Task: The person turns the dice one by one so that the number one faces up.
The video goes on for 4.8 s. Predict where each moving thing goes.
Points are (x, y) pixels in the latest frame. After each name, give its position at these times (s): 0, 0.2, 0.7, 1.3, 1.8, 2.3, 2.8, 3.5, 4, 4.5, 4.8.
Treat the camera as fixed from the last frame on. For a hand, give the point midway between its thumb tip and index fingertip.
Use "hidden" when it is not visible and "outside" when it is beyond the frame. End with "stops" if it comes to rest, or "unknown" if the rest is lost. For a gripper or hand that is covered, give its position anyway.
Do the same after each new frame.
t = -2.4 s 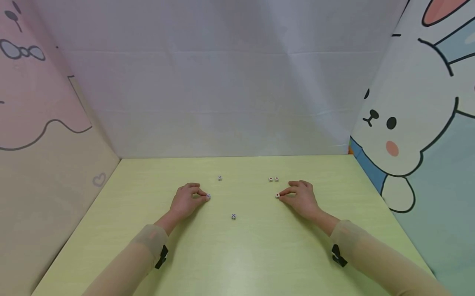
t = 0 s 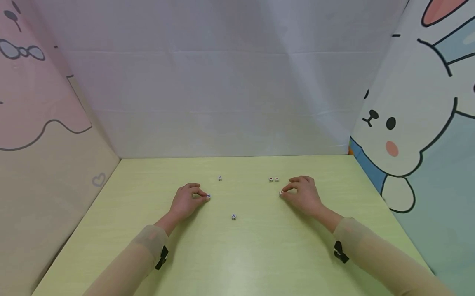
small white die: (281, 193) (284, 189) (288, 180) (285, 178) stops
right hand: (282, 194) (284, 191) (288, 181) (285, 178) (284, 178) (284, 178) (287, 175) (288, 175) (277, 185) (260, 201) (251, 211)

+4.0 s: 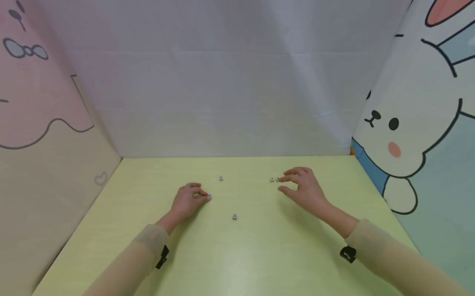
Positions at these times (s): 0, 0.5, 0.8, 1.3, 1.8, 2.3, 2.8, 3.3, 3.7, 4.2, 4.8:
small white die: (235, 217) (235, 217) (235, 217) (235, 217) (235, 217) (235, 217) (239, 210) (264, 193) (285, 181) (284, 195) (283, 199)
right hand: (278, 185) (261, 201) (252, 210) (242, 217) (237, 218) (235, 218) (239, 212) (265, 195) (286, 184) (285, 196) (284, 200)

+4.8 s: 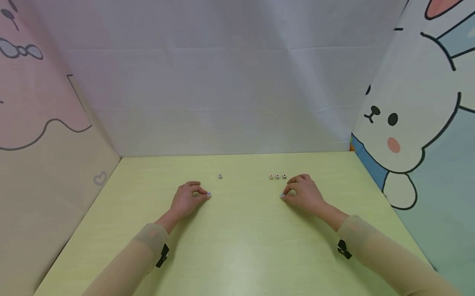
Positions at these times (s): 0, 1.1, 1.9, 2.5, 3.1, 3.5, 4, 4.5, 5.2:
small white die: (282, 196) (282, 196) (282, 196) (281, 196) (277, 189) (273, 194) (273, 198) stops
right hand: (283, 197) (282, 196) (282, 197) (282, 196) (277, 189) (275, 194) (275, 199) stops

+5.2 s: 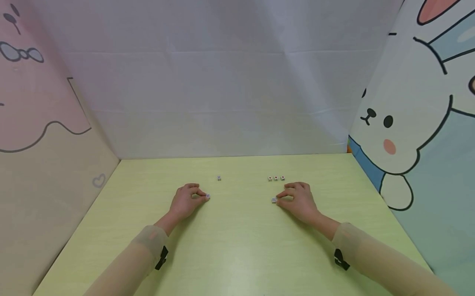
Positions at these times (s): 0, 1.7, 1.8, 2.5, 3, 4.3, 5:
small white die: (274, 201) (274, 201) (274, 201) (273, 200) (272, 191) (266, 198) (267, 204)

